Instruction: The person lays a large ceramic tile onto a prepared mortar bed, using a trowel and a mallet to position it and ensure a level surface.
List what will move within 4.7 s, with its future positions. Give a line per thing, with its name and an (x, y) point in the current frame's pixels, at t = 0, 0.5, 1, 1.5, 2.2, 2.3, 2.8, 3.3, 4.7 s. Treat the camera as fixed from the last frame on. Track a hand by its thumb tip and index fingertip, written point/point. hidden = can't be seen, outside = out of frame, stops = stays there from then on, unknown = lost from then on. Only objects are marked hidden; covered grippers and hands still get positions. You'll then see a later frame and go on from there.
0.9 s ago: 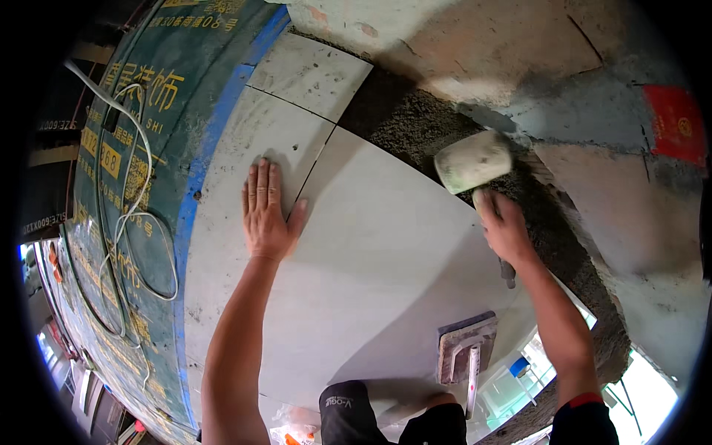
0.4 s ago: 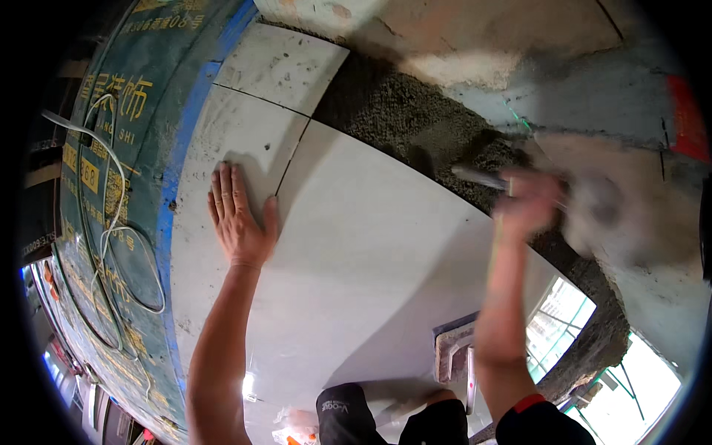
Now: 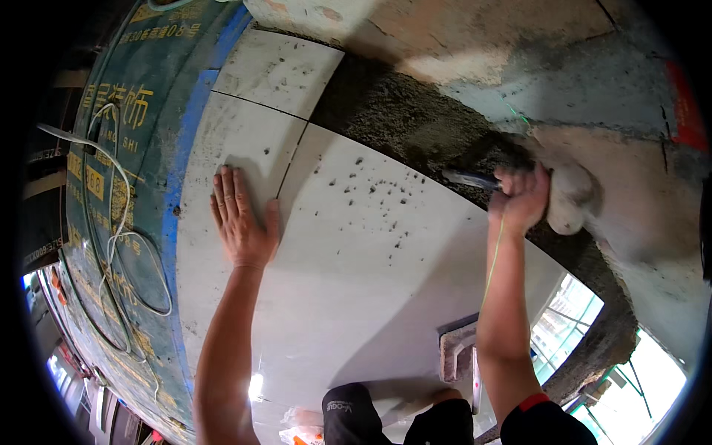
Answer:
white-headed rubber mallet with dark handle: (566, 198) (545, 189) (541, 191) (468, 259) stops
right hand: (543, 168)/(534, 188) (515, 158)/(508, 178) (515, 161)/(503, 183) (466, 280)/(471, 277) (341, 160)/(380, 140) (336, 155)/(378, 145) (338, 143)/(370, 154) (300, 132)/(323, 117) (332, 143)/(370, 147)

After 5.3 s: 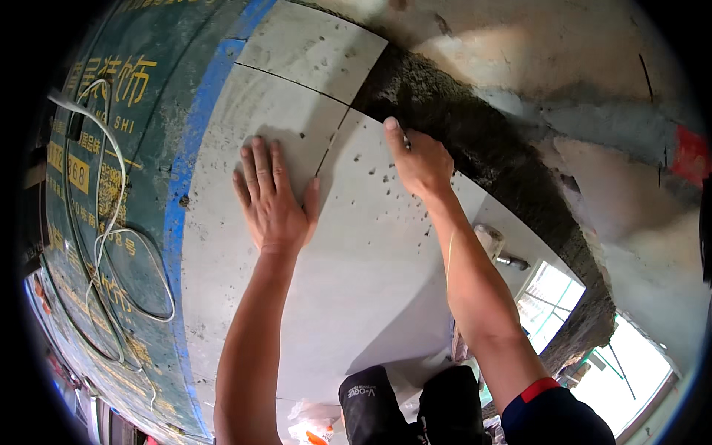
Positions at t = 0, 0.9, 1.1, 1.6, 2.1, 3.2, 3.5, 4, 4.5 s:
left hand: (308, 179)/(275, 140) (356, 162)/(331, 124) (361, 167)/(338, 130) unknown
right hand: (395, 122)/(402, 151) (518, 170)/(516, 192) (511, 173)/(511, 198) (516, 174)/(511, 186) (456, 172)/(474, 163) (483, 184)/(484, 184) (499, 175)/(493, 175) (482, 192)/(483, 182) (419, 323)/(428, 304)

